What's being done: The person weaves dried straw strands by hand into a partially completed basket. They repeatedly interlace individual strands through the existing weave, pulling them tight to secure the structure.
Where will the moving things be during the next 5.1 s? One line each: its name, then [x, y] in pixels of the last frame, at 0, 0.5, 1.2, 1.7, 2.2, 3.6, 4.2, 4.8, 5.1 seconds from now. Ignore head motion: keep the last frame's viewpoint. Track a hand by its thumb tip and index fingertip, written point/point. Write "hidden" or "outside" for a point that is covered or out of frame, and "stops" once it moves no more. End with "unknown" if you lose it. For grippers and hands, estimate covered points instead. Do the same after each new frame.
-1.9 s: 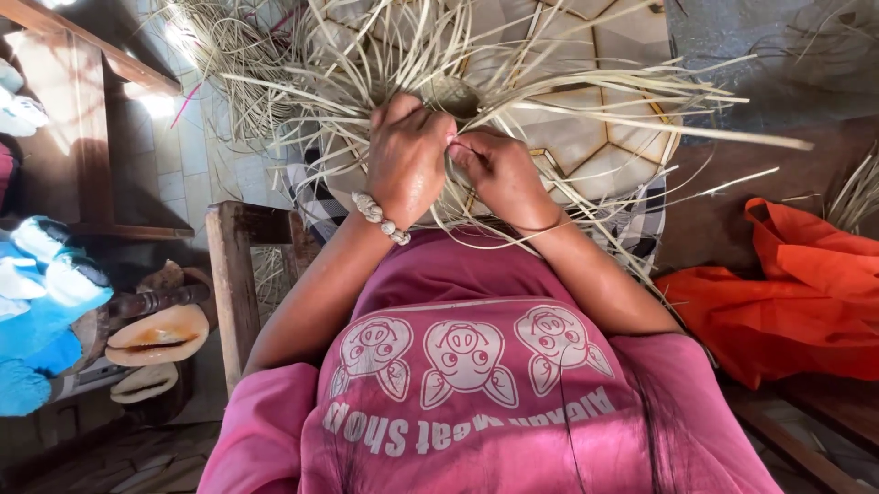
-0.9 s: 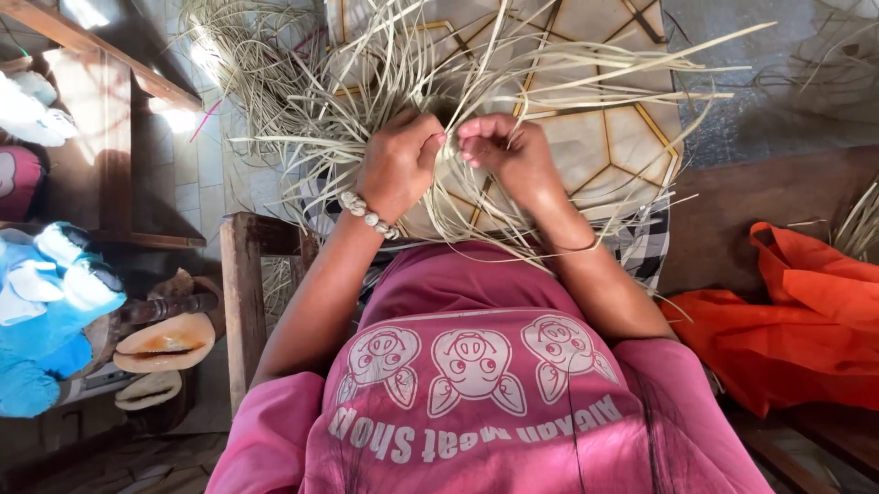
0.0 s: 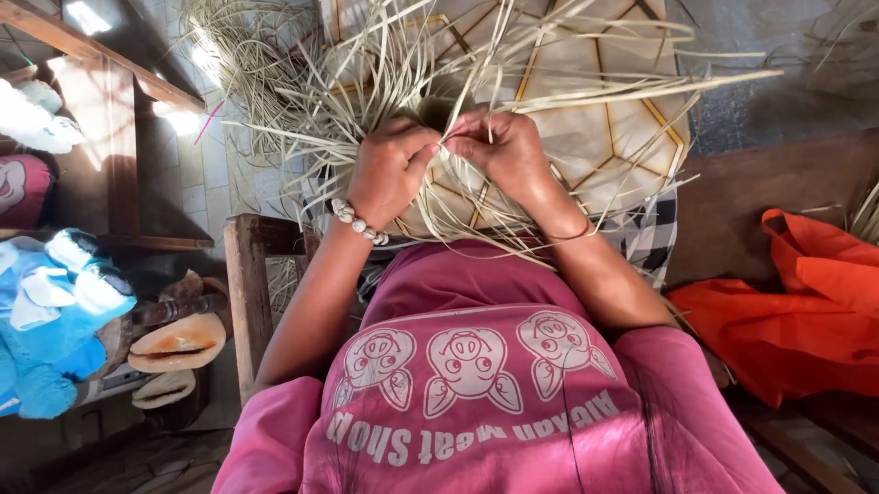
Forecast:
partially woven straw basket: [437, 143] [444, 144] [442, 151] [444, 156] [445, 147] [455, 143] [449, 145] [460, 147] [455, 142]
left hand: [437, 148]/[441, 143] [446, 144]/[449, 139] [444, 147]/[440, 146] [441, 144]/[441, 146] [441, 153]/[439, 155] [451, 144]/[444, 145] [447, 144]/[442, 152] [453, 146]/[452, 144] [458, 144]/[449, 152]
right hand: [444, 150]/[450, 137] [447, 177]/[445, 167] [451, 167]/[449, 172] [448, 174]/[446, 171] [502, 108]/[492, 113] [478, 170]/[497, 188] [518, 156]/[516, 151] [493, 128]/[491, 136] [536, 126]/[552, 127]

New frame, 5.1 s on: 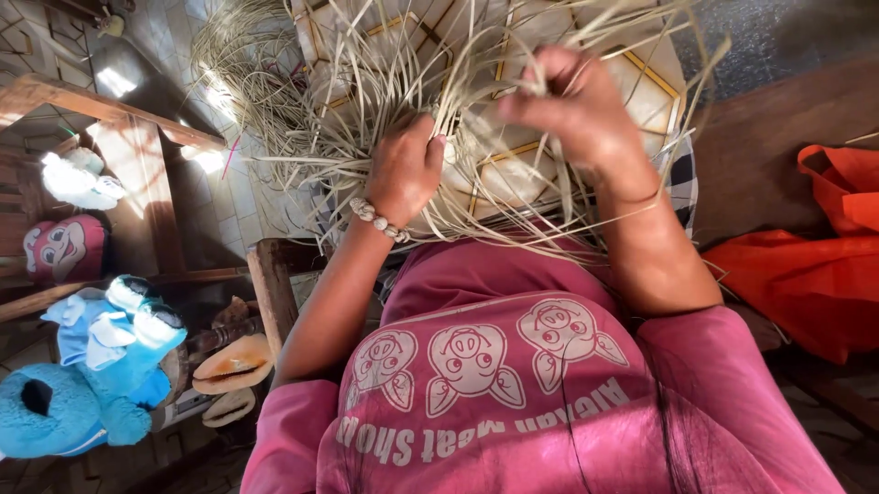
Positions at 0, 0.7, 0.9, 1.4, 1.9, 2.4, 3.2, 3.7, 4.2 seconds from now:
left hand: [438, 138]/[429, 148] [446, 147]/[428, 160] [446, 142]/[431, 155] [444, 140]/[438, 139] [436, 145]/[437, 138] [451, 147]/[438, 143] [455, 144]/[426, 161] [453, 132]/[445, 139] [432, 143]/[430, 146]
right hand: [501, 108]/[517, 107] [480, 95]/[468, 114] [490, 151]/[476, 158] [466, 155]/[474, 148] [467, 147]/[460, 147] [529, 67]/[528, 63] [489, 98]/[488, 104] [498, 145]/[498, 134] [440, 157]/[443, 156]

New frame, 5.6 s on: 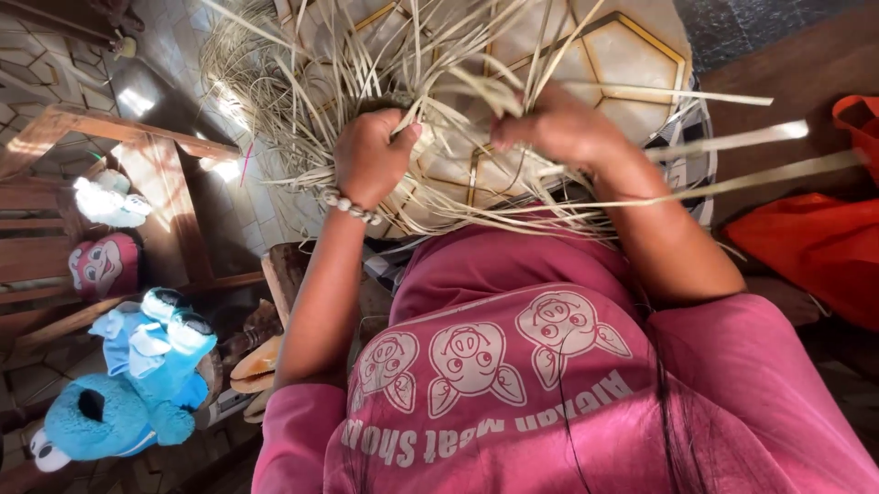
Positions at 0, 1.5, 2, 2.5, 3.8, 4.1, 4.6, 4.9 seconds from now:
partially woven straw basket: [407, 134] [394, 148] [389, 142] [371, 146] [384, 144] [387, 146] [398, 153] [396, 150]
left hand: [421, 127]/[408, 150] [232, 18]/[249, 33] [404, 126]/[381, 146] [342, 144]/[352, 152] [397, 148]/[390, 150] [397, 147]/[391, 144] [412, 129]/[389, 141] [417, 139]/[390, 131]
right hand: [495, 135]/[494, 134] [457, 181]/[464, 171] [413, 123]/[399, 119] [401, 135]/[383, 82] [381, 64]/[381, 79] [407, 10]/[405, 12] [430, 163]/[425, 157] [410, 124]/[408, 135]

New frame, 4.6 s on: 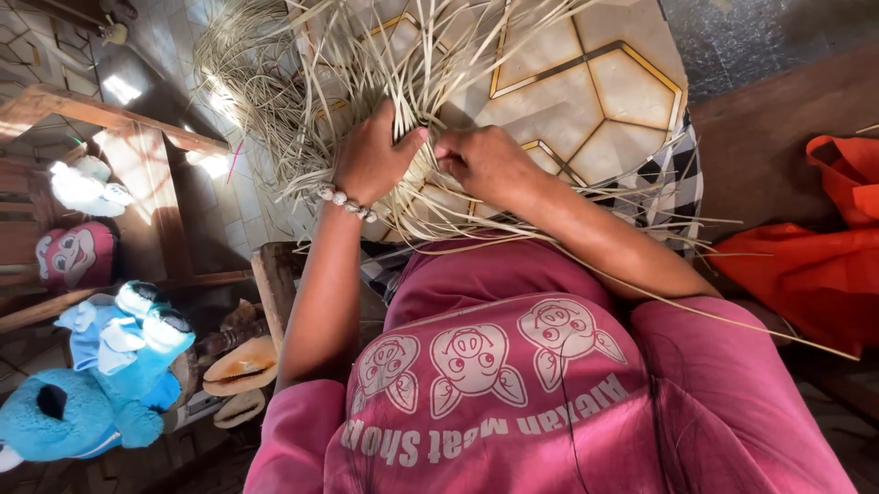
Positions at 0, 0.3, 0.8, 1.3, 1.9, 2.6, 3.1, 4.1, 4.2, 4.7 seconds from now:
left hand: [425, 131]/[401, 141] [429, 142]/[403, 131] [429, 152]/[388, 91] [421, 142]/[361, 73] [420, 140]/[377, 68] [421, 123]/[363, 46] [406, 123]/[385, 37] [367, 76]/[315, 27] [369, 76]/[317, 28] [437, 124]/[351, 53]
right hand: [440, 165]/[437, 159] [425, 126]/[422, 136] [429, 133]/[416, 134] [429, 127]/[425, 131] [423, 130]/[418, 132] [430, 124]/[421, 125] [419, 135]/[420, 129] [421, 118]/[427, 128] [417, 116]/[417, 119] [418, 122]/[423, 113]

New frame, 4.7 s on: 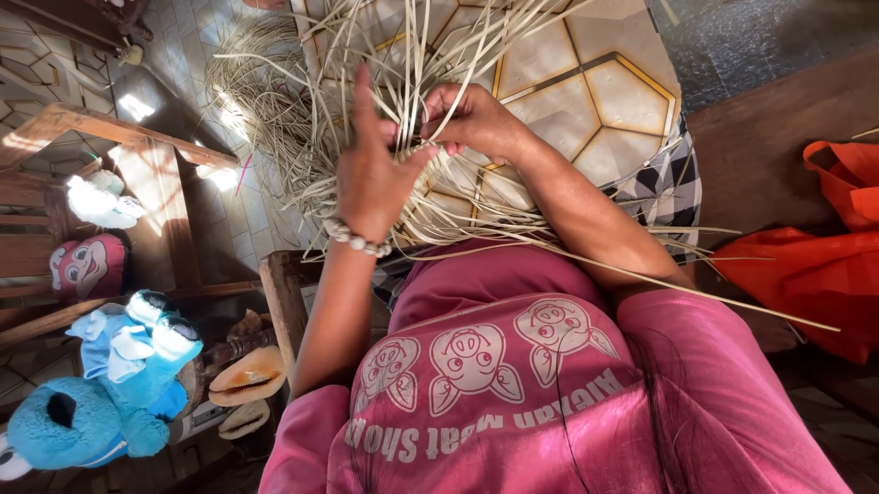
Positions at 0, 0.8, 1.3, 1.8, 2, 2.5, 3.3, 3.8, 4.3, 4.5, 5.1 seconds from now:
partially woven straw basket: [407, 156] [415, 154] [416, 167] [399, 160] [398, 159] [396, 166] [390, 169] [388, 170] [397, 172] stops
left hand: [439, 134]/[357, 69] [428, 142]/[393, 68] [427, 130]/[382, 81] [421, 219]/[423, 223] [366, 147]/[384, 140] [378, 136]/[383, 141] [352, 154]/[360, 154] [388, 156]/[380, 158] [379, 161]/[384, 172] [380, 167]/[384, 180] [402, 170]/[402, 187]
right hand: [421, 134]/[425, 125] [424, 122]/[424, 120] [324, 138]/[331, 146] [412, 138]/[401, 137] [412, 142]/[403, 140] [410, 149]/[406, 151] [415, 153]/[410, 158] [399, 152]/[401, 156] [415, 140]/[409, 143] [418, 157]/[409, 149] [417, 146]/[420, 145]

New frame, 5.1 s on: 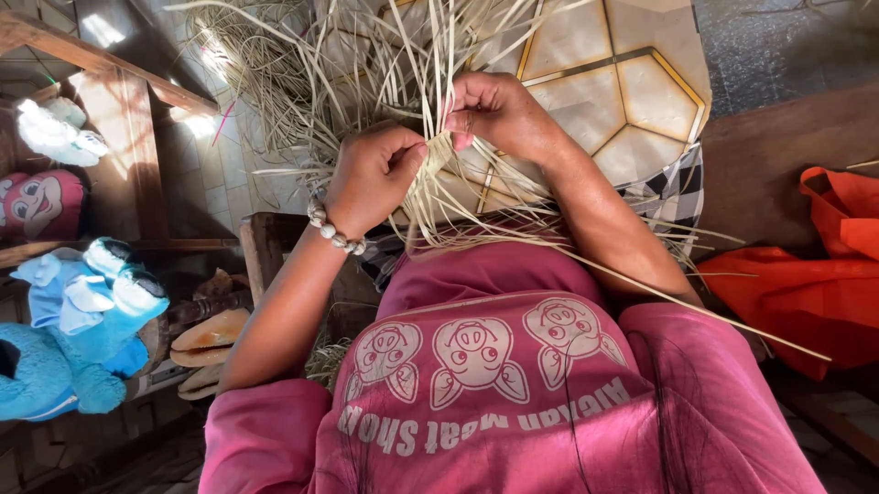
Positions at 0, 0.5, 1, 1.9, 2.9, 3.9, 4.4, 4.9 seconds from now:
partially woven straw basket: [423, 145] [430, 140] [428, 132] [442, 107] [442, 99] [437, 111] [437, 114] [429, 116]
left hand: [422, 145]/[419, 163] [419, 133]/[419, 136] [431, 116]/[429, 126] [457, 107]/[450, 114] [455, 125]/[445, 128] [442, 105]/[439, 111] [443, 116]/[443, 115] [402, 104]/[422, 108]
right hand: [441, 121]/[445, 120] [464, 144]/[467, 144] [436, 134]/[438, 151] [542, 175]/[535, 164] [470, 112]/[470, 106] [475, 114]/[471, 113] [463, 146]/[457, 142] [443, 125]/[461, 143]

